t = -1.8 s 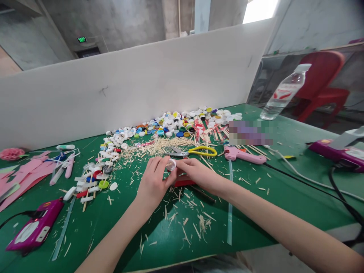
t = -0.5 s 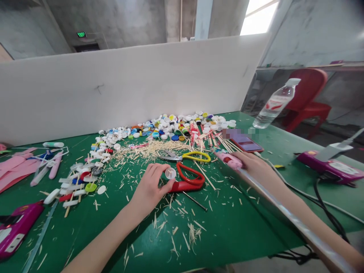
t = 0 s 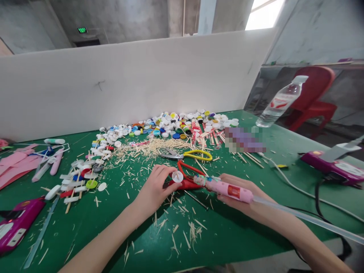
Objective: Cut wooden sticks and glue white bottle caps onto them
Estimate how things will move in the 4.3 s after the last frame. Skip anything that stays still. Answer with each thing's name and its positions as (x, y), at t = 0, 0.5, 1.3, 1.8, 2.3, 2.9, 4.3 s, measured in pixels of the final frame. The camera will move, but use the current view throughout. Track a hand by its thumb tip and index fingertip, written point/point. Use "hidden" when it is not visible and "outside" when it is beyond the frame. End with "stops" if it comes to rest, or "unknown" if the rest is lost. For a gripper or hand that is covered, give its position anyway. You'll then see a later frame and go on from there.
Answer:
white bottle cap: (177, 177) (181, 181) (181, 180) (180, 180) (178, 178) (171, 175) (52, 190)
pink hot glue gun: (229, 190) (223, 192) (222, 193) (223, 193) (236, 163) (226, 158) (226, 157)
left hand: (178, 183)/(178, 173) (182, 187)/(183, 176) (183, 187)/(182, 176) (183, 187)/(181, 176) (181, 185)/(179, 176) (174, 179)/(173, 171) (56, 195)/(49, 196)
right hand: (218, 193)/(224, 197) (212, 197)/(223, 201) (213, 197)/(221, 200) (213, 198)/(221, 201) (226, 167)/(229, 162) (235, 162)/(232, 154) (234, 162)/(231, 154)

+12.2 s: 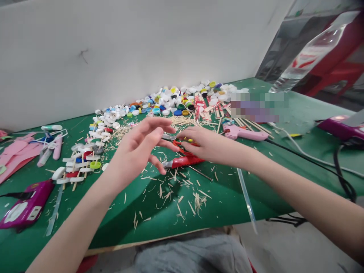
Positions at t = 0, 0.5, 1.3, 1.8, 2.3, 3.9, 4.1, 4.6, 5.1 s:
red utility knife: (183, 162) (183, 161) (184, 160) (181, 149) (187, 151) (172, 170) (172, 170) (174, 171) (175, 169)
left hand: (161, 128)/(172, 122) (160, 116)/(185, 120) (181, 167)/(173, 161) (174, 149)/(174, 142) (126, 109)/(159, 120) unknown

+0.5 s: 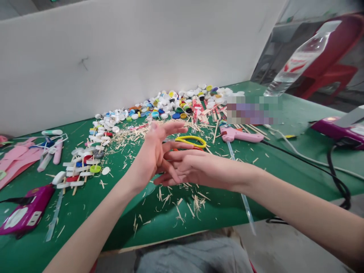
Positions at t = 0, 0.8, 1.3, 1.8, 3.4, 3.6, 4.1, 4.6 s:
red utility knife: (182, 164) (182, 163) (179, 152) (185, 154) (170, 173) (171, 173) (173, 174) (174, 171)
left hand: (157, 122)/(182, 124) (180, 170)/(172, 164) (172, 152)/(172, 145) (126, 114)/(157, 124) unknown

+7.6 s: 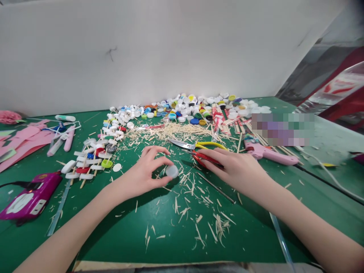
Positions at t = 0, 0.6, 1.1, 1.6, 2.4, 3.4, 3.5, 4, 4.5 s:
red utility knife: (202, 157) (202, 160) (202, 161) (200, 166) (200, 169) stops
right hand: (205, 161)/(199, 152) (204, 163)/(199, 156) (205, 164)/(199, 157) (201, 168)/(197, 161) (201, 175)/(205, 168) (221, 188)/(218, 190) (220, 186)/(218, 189) (211, 181)/(206, 177) (207, 177)/(205, 178)

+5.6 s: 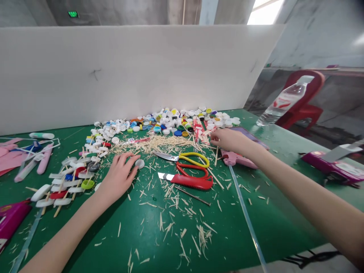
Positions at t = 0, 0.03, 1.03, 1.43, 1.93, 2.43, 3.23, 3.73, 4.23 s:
red utility knife: (187, 180) (187, 180) (187, 180) (187, 180) (187, 180) (180, 178) (176, 178) stops
wooden stick: hidden hidden (219, 135) (192, 183) (165, 186) (137, 205) (147, 209) (147, 208) (148, 202)
left hand: (137, 166)/(139, 157) (137, 166)/(139, 157) (141, 168)/(145, 161) (153, 189)/(158, 182) (156, 194)/(161, 183) (111, 234)/(134, 206) (133, 234)/(146, 210) (136, 223)/(144, 206) (125, 229)/(149, 204)

